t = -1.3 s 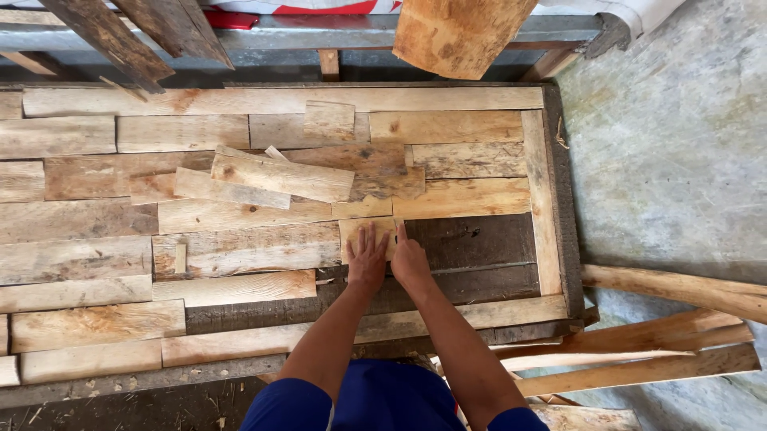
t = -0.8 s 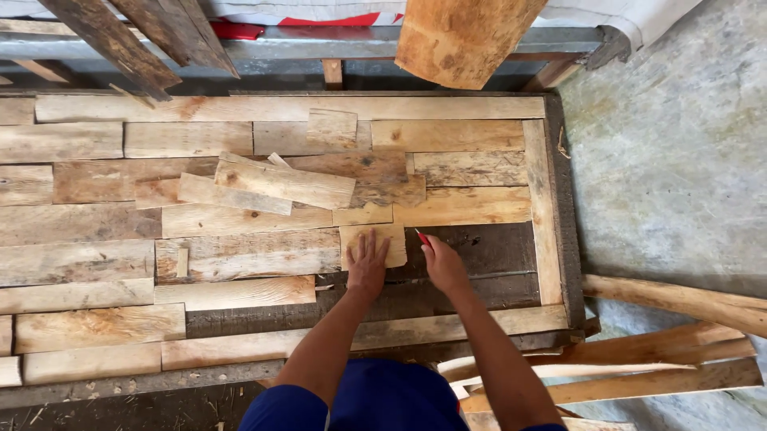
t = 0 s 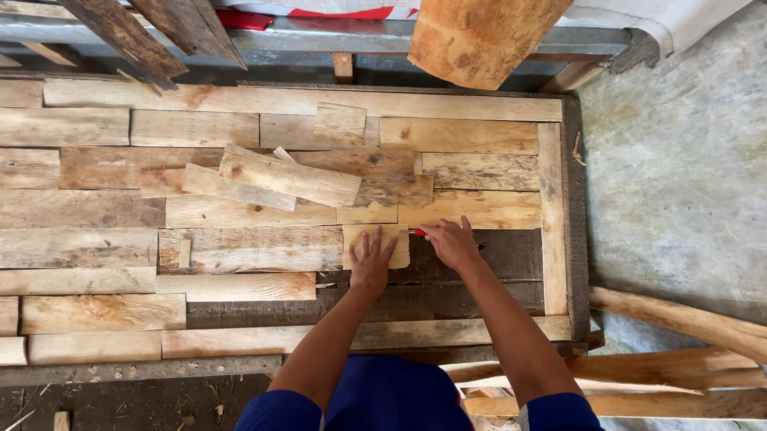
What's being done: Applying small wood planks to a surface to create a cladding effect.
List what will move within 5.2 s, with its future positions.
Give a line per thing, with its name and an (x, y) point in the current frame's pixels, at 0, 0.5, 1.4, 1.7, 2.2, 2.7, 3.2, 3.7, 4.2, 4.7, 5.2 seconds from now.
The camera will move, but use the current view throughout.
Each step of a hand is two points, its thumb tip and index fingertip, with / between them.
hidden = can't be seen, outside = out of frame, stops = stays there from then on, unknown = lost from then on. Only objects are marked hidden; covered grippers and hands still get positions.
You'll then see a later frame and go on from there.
red utility knife: (418, 232) (418, 232) (418, 232) (415, 230) (417, 230) (421, 231) (442, 231) (420, 225) (412, 226) (416, 219) (417, 218)
right hand: (429, 237)/(421, 227) (429, 236)/(421, 225) (428, 235)/(422, 224) (425, 233)/(420, 225) (430, 233)/(422, 226) (431, 233)/(426, 226) (454, 235)/(447, 226) (414, 234)/(421, 233) (406, 232)/(410, 230) (400, 226)/(410, 231) (399, 227)/(409, 231)

